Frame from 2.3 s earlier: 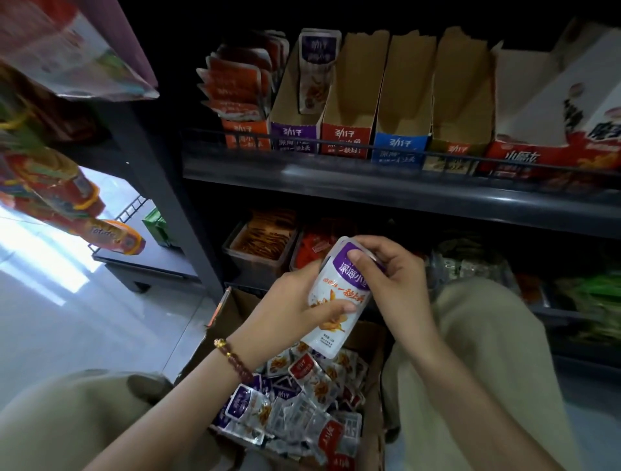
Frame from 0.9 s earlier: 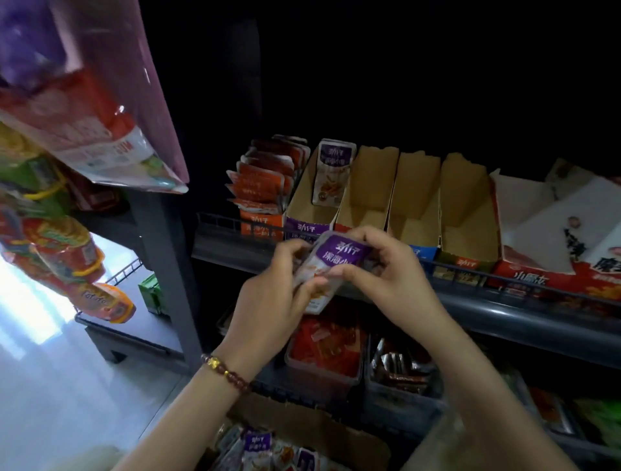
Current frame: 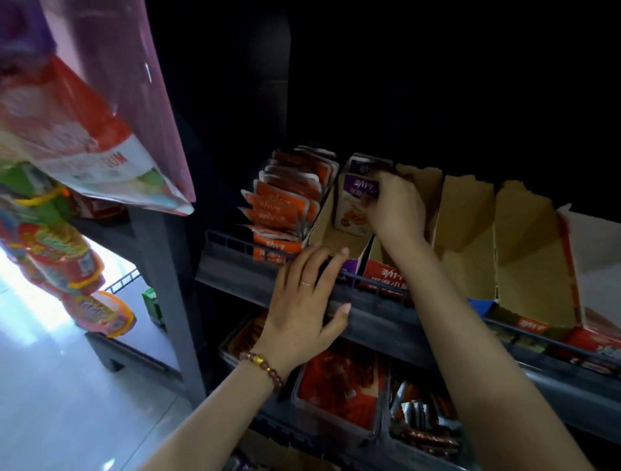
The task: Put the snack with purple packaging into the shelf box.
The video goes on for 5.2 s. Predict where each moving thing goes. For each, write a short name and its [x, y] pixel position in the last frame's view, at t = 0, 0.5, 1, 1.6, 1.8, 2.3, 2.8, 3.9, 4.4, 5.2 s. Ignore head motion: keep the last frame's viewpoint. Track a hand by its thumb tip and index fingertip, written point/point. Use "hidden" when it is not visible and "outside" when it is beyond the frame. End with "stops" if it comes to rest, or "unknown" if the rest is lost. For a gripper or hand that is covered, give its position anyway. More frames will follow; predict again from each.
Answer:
purple and white snack packet: [356, 204] [366, 197] [361, 198] [366, 188] [364, 195] [364, 191] [363, 192] [364, 192] [369, 195] hidden
left hand: [347, 299]/[340, 248] [349, 302]/[340, 247] [349, 304]/[340, 247] [350, 306]/[343, 250] [351, 307]/[343, 249] [351, 308]/[344, 250] [348, 306]/[343, 252] [347, 307]/[344, 251] [327, 321]/[337, 282] outside
right hand: [371, 193]/[370, 182] [381, 191]/[381, 182] [387, 190]/[381, 179] [371, 202]/[368, 195] [372, 206]/[364, 203] [376, 213]/[374, 209] [372, 217]/[372, 207] [367, 216]/[369, 202] [365, 191]/[352, 190] outside

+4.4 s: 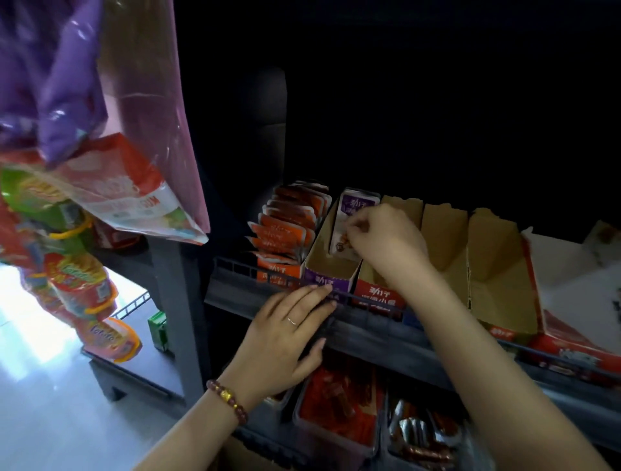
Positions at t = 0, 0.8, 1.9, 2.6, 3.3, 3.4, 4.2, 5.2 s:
purple and white snack packet: hidden hidden hidden hidden outside outside outside [398, 444]
left hand: [324, 336]/[332, 301] outside outside outside outside outside outside [408, 458]/[390, 424]
right hand: [353, 221]/[342, 220] outside outside outside outside outside outside/[329, 437] [415, 393]/[405, 375]

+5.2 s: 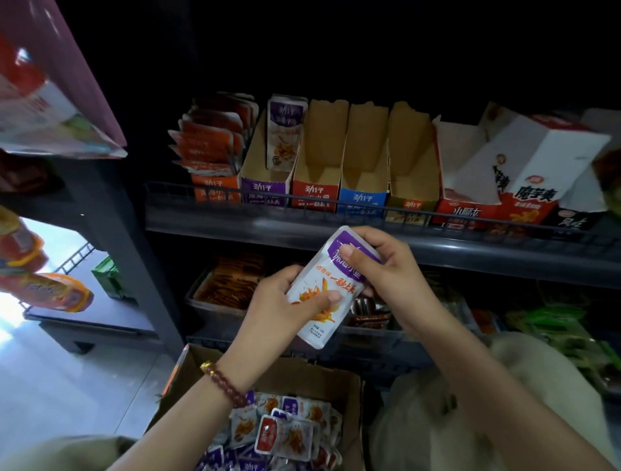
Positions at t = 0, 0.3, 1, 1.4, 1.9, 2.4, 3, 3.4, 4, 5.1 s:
purple and white snack packet: [332, 286] [296, 258] [221, 174] [273, 105] [269, 134] [271, 122] [270, 122] [270, 122] [265, 116] hidden
left hand: [339, 294]/[326, 277] [313, 268]/[307, 260] [254, 207]/[225, 173] [266, 214]/[254, 174] [264, 211]/[255, 168] [263, 204]/[257, 180] [263, 208]/[256, 181] [261, 209]/[256, 181] [258, 218]/[258, 192] outside
right hand: [341, 246]/[333, 237] [318, 227]/[314, 219] [277, 169]/[274, 161] [304, 108]/[307, 91] [289, 128]/[275, 111] [298, 118]/[293, 103] [294, 137]/[290, 132] [289, 143]/[286, 129] [281, 133]/[274, 125] outside

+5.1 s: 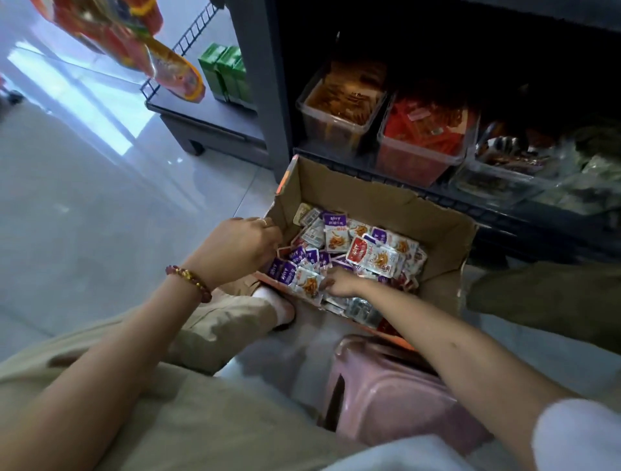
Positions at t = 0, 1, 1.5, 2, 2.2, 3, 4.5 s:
purple and white snack packet: [299, 279] [297, 231] [287, 234] [294, 234] [313, 208] [435, 73] outside
purple and white snack packet: hidden hidden hidden [361, 226] [386, 176] [478, 91] [590, 24]
left hand: [275, 240]/[271, 246] [304, 254]/[293, 237] [291, 244]/[286, 224] [290, 240]/[297, 229] [305, 217]/[315, 206] [463, 109]/[449, 70] [579, 43]/outside
right hand: [328, 291]/[320, 290] [326, 245]/[319, 238] [369, 292]/[360, 283] [371, 232]/[363, 233] [398, 207]/[390, 209] [520, 149]/[470, 159] outside

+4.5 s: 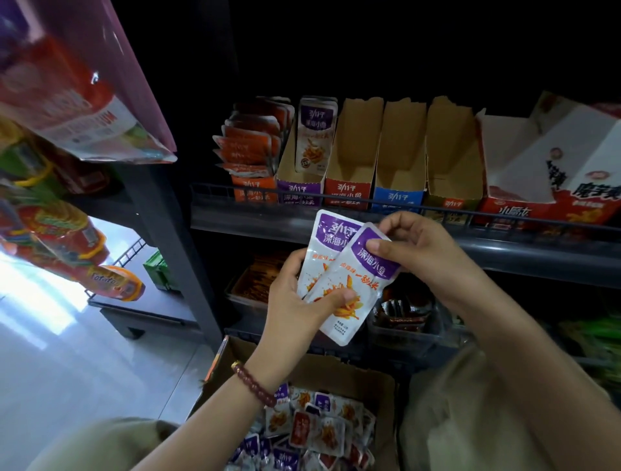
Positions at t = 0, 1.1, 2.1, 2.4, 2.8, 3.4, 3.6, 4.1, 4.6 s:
purple and white snack packet: [353, 284] [322, 230] [319, 124] [313, 126] [310, 147] [308, 141] [309, 142] [311, 138] [309, 137]
left hand: [353, 292]/[331, 257] [313, 234]/[314, 216] [301, 215]/[289, 178] stops
right hand: [365, 239]/[374, 231] [329, 205]/[330, 180] [332, 108]/[338, 97] [327, 111]/[329, 90] [321, 127]/[321, 106] [310, 154]/[309, 145] [310, 157]/[314, 158] [315, 162]/[315, 160] [313, 151]/[307, 136]

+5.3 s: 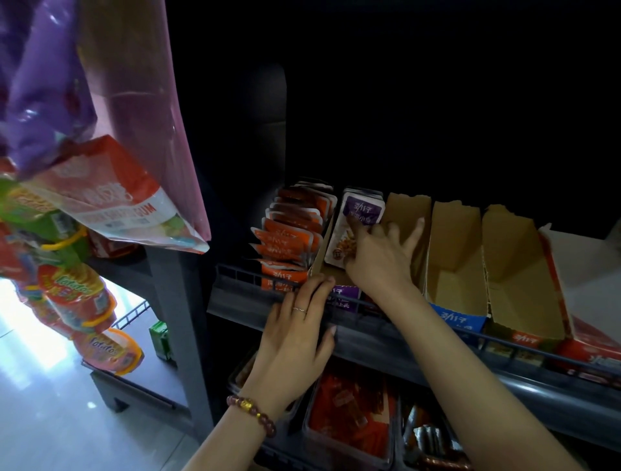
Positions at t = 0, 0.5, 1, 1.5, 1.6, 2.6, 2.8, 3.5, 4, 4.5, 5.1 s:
purple and white snack packet: [352, 229] [350, 232] [347, 250] [338, 264] [338, 265] [341, 255] [340, 255] [354, 231] [365, 229] [378, 223] [369, 208]
left hand: [334, 327]/[331, 277] [333, 327]/[331, 278] [333, 329]/[330, 279] [332, 329]/[332, 278] [332, 329]/[333, 278] [331, 331]/[330, 280] [330, 331]/[329, 282] [340, 319]/[341, 269] [379, 247]/[372, 215] [364, 218]/[371, 219] [372, 255]/[371, 230]
right hand: [344, 251]/[350, 207] [343, 252]/[348, 207] [348, 269]/[350, 255] [351, 268]/[358, 234] [354, 271]/[362, 247] [353, 277]/[356, 244] [355, 271]/[359, 245] [369, 218]/[368, 212] [379, 226]/[370, 195] [394, 230]/[383, 203] [367, 213]/[373, 196]

